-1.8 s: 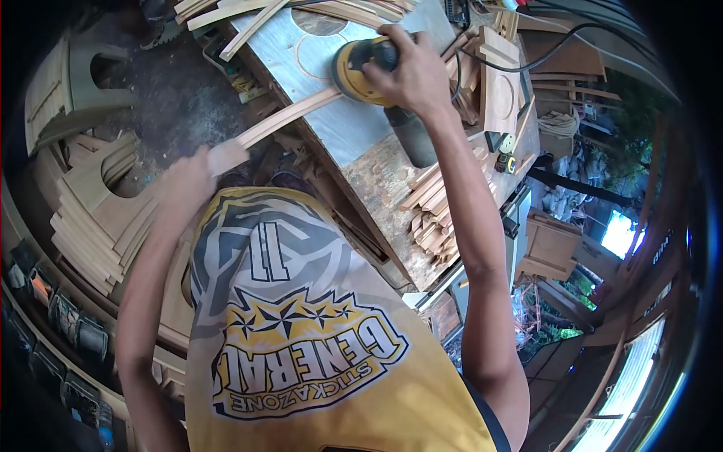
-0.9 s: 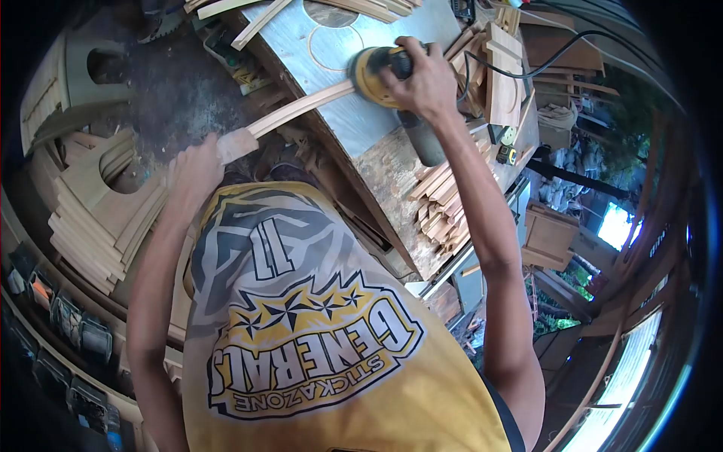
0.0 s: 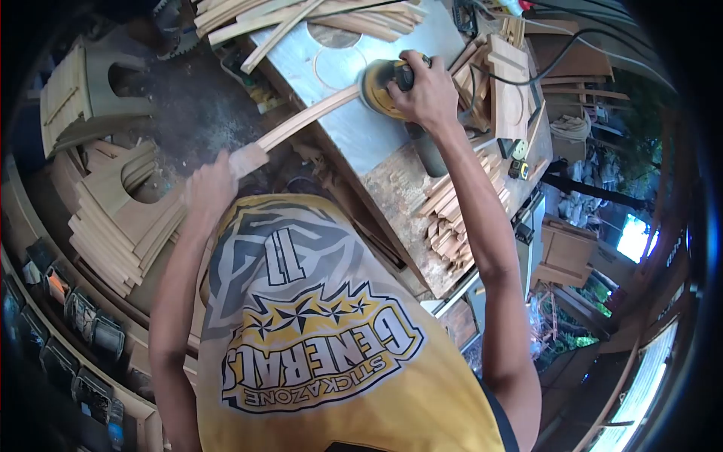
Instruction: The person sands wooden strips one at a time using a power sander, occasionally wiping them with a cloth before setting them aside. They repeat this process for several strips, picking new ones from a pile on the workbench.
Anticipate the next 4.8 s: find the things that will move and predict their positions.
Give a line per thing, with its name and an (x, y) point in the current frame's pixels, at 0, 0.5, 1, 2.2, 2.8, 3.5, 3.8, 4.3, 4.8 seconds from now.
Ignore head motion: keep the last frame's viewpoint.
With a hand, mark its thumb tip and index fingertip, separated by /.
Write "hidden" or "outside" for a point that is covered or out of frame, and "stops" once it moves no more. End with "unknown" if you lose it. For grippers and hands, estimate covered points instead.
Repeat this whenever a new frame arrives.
yellow and black orbital sander: (395, 87) (402, 76) (413, 75) (431, 81) (431, 81) (422, 82) (419, 89) (377, 96) (359, 100)
small pale cloth: (247, 160) (247, 8) hidden (278, 96) (308, 161) (295, 185) (278, 162) (279, 140) (284, 138)
long wooden strip: (303, 119) outside outside outside outside outside hidden hidden hidden
long wooden strip: hidden hidden hidden (431, 11) (373, 49) (345, 114) (328, 113) (327, 115) (321, 120)
left hand: (227, 171)/(222, 159) (258, 15)/outside outside (299, 82)/(297, 80) (312, 156)/(311, 133) (315, 189)/(302, 185) (281, 175)/(272, 173) (278, 151)/(266, 145) (270, 149)/(265, 144)
right hand: (392, 82)/(402, 55) (397, 72)/(418, 47) (411, 65)/(430, 49) (430, 1)/outside (361, 67)/(335, 72) (432, 90)/(465, 56) (433, 89)/(443, 47) (381, 96)/(384, 61) (357, 101)/(360, 71)

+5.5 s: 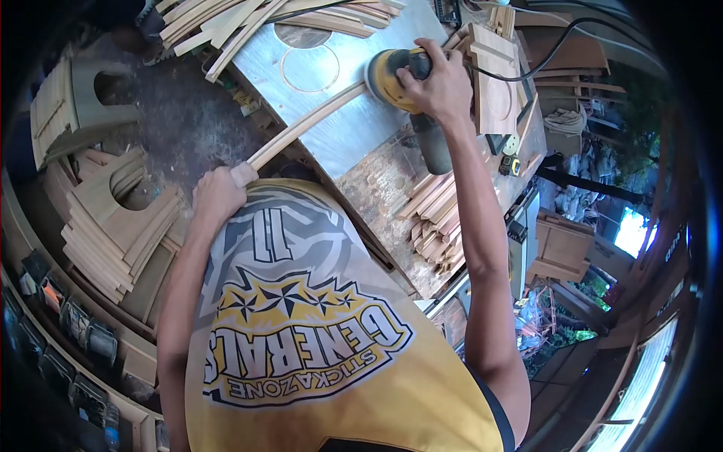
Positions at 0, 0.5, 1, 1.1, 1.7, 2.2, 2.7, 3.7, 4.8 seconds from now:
yellow and black orbital sander: (400, 78) (368, 79) (305, 117) (300, 118) (379, 59) (299, 110) (306, 103) (382, 69) (418, 79)
small pale cloth: (243, 174) (248, 164) (262, 152) (263, 155) (245, 175) (265, 151) (276, 142) (122, 230) (201, 157)
long wooden strip: (300, 127) (295, 126) (309, 116) (310, 116) (298, 124) (312, 112) (320, 104) (241, 65) (285, 27)
left hand: (234, 181)/(229, 178) (237, 175)/(235, 169) (253, 164)/(247, 160) (254, 167)/(249, 163) (240, 186)/(232, 180) (252, 166)/(247, 159) (264, 159)/(259, 151) (136, 213)/(121, 224) (219, 138)/(213, 132)
right hand: (402, 68)/(417, 40) (365, 71)/(374, 43) (306, 131)/(292, 100) (305, 134)/(287, 105) (376, 48)/(389, 18) (292, 122)/(283, 92) (301, 111)/(297, 81) (378, 61)/(394, 28) (305, 135)/(296, 139)

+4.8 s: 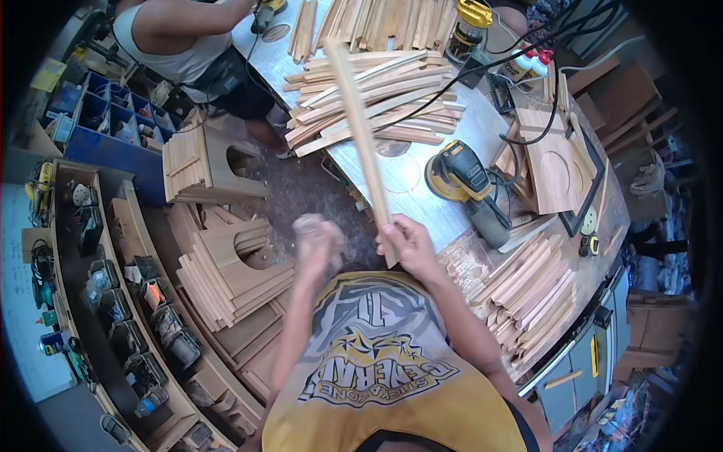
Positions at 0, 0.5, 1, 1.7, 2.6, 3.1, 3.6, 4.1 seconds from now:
yellow and black orbital sander: (459, 174) (459, 174) (452, 184) (398, 198) (446, 167) (399, 193) (407, 194) (428, 208)
small pale cloth: (313, 232) (378, 258) (347, 266) (354, 259) (323, 276) (331, 269) (334, 271) (305, 278)
long wooden strip: (364, 147) (371, 153) (387, 204) (387, 235) (370, 239) (370, 237) (380, 246) (362, 263)
left hand: (325, 221)/(323, 217) (379, 223)/(384, 227) (359, 254)/(361, 261) (367, 262)/(353, 263) (333, 284)/(323, 285) (337, 275)/(327, 274) (333, 276)/(330, 275) (313, 286)/(306, 283)
right hand: (382, 224)/(377, 227) (378, 225)/(369, 216) (451, 181)/(455, 151) (395, 200)/(385, 175) (437, 166)/(436, 141) (395, 197)/(387, 170) (389, 193)/(384, 166) (412, 205)/(412, 177)

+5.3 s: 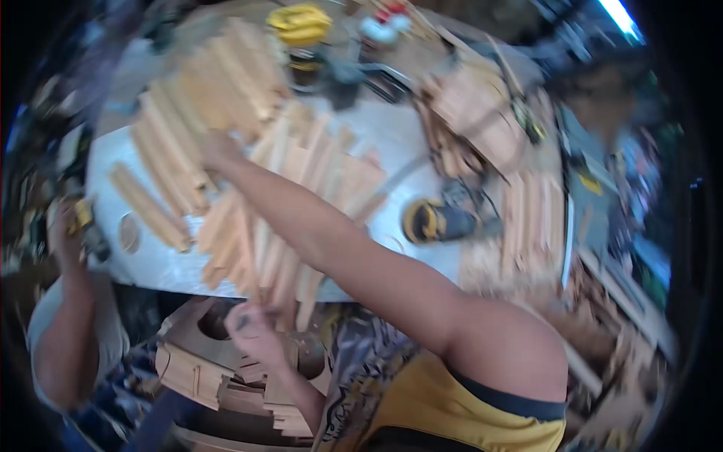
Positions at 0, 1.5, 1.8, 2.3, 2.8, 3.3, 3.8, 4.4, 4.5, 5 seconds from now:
yellow and black orbital sander: (436, 221) (436, 221) (433, 228) (442, 220) (414, 261) (412, 258) (438, 182) (435, 246) (439, 232) (435, 226)
small pale cloth: (246, 320) (428, 360) (410, 347) (401, 321) (405, 316) (412, 321) (410, 335) (414, 330) (414, 334) (410, 344)
long wooden strip: hidden (417, 299) (397, 290) (415, 287) (415, 289) (418, 300) (420, 294) (425, 298) (427, 300) (418, 297)
left hand: (254, 302)/(248, 301) (435, 357)/(426, 343) (424, 342)/(412, 339) (415, 325)/(393, 328) (407, 328)/(397, 325) (414, 332)/(405, 330) (417, 341)/(404, 343) (416, 340)/(407, 338) (415, 343)/(406, 341) (417, 346)/(405, 348)
right hand: (208, 159)/(210, 153) (414, 307)/(408, 310) (446, 292)/(456, 250) (461, 272)/(458, 249) (427, 312)/(414, 300) (425, 305)/(411, 294) (453, 220)/(446, 193) (444, 286)/(432, 270) (447, 266)/(438, 248) (450, 252)/(443, 231)

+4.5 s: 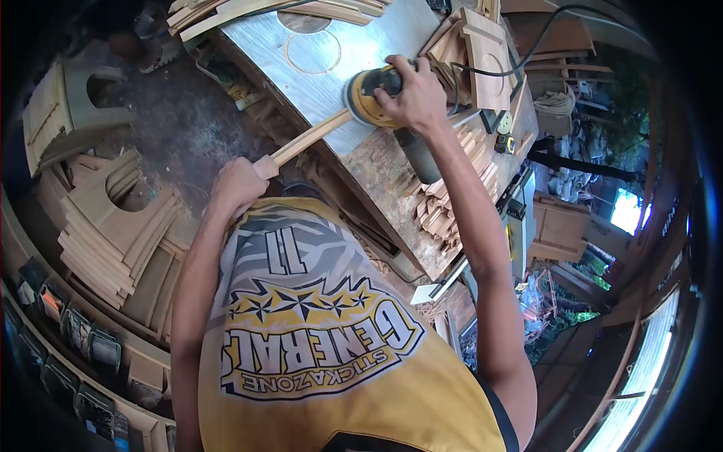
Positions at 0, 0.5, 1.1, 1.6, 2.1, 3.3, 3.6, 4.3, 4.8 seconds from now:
yellow and black orbital sander: (378, 95) (389, 86) (367, 102) (352, 103) (376, 85) (429, 85) (429, 85) (429, 85) (406, 94)
small pale cloth: (265, 168) (249, 183) (263, 164) (283, 158) (253, 195) (195, 194) (150, 202) (290, 135) (256, 155)
long wooden strip: (313, 136) (303, 135) (302, 129) (313, 130) (300, 148) (293, 162) (306, 71) (296, 55) (302, 102)
left hand: (258, 178)/(249, 173) (256, 189)/(240, 186) (265, 175)/(247, 173) (277, 172)/(265, 167) (258, 203)/(241, 204) (202, 190)/(178, 190) (166, 197)/(159, 190) (294, 134)/(285, 131) (266, 157)/(243, 154)
right hand: (379, 87)/(389, 58) (392, 80)/(405, 52) (366, 101)/(373, 69) (354, 102)/(356, 66) (379, 79)/(384, 50) (375, 139)/(400, 135) (400, 137)/(397, 135) (301, 161)/(292, 160) (398, 101)/(401, 64)

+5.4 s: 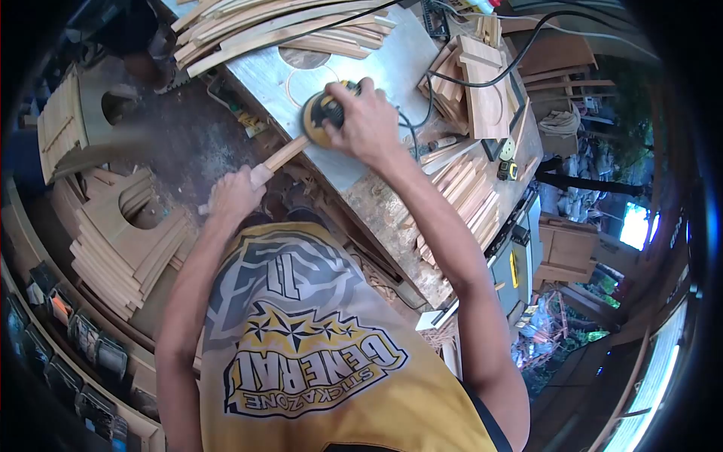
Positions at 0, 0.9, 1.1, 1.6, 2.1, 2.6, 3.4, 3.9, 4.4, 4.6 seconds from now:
yellow and black orbital sander: (333, 116) (380, 87) (354, 94) (319, 117) (374, 93) (322, 131) (344, 138) (358, 110) (347, 111) (357, 109)
small pale cloth: (260, 175) (242, 200) (241, 197) (243, 194) (236, 209) (257, 195) (268, 203) (273, 200) (273, 200) (270, 194)
long wooden strip: (297, 146) (286, 151) (285, 150) (279, 156) (281, 159) (293, 163) (303, 157) (306, 155) (305, 156) (308, 146)
left hand: (262, 186)/(248, 177) (242, 207)/(230, 201) (240, 206)/(228, 199) (240, 204)/(228, 196) (234, 217)/(223, 209) (254, 206)/(242, 197) (270, 210)/(256, 200) (274, 208)/(261, 199) stops
right hand: (330, 121)/(331, 90) (380, 79)/(387, 52) (360, 85)/(368, 54) (333, 112)/(333, 80) (374, 80)/(384, 50) (323, 128)/(321, 93) (333, 149)/(344, 119) (357, 116)/(374, 90) (350, 115)/(369, 90) (357, 110)/(375, 86)

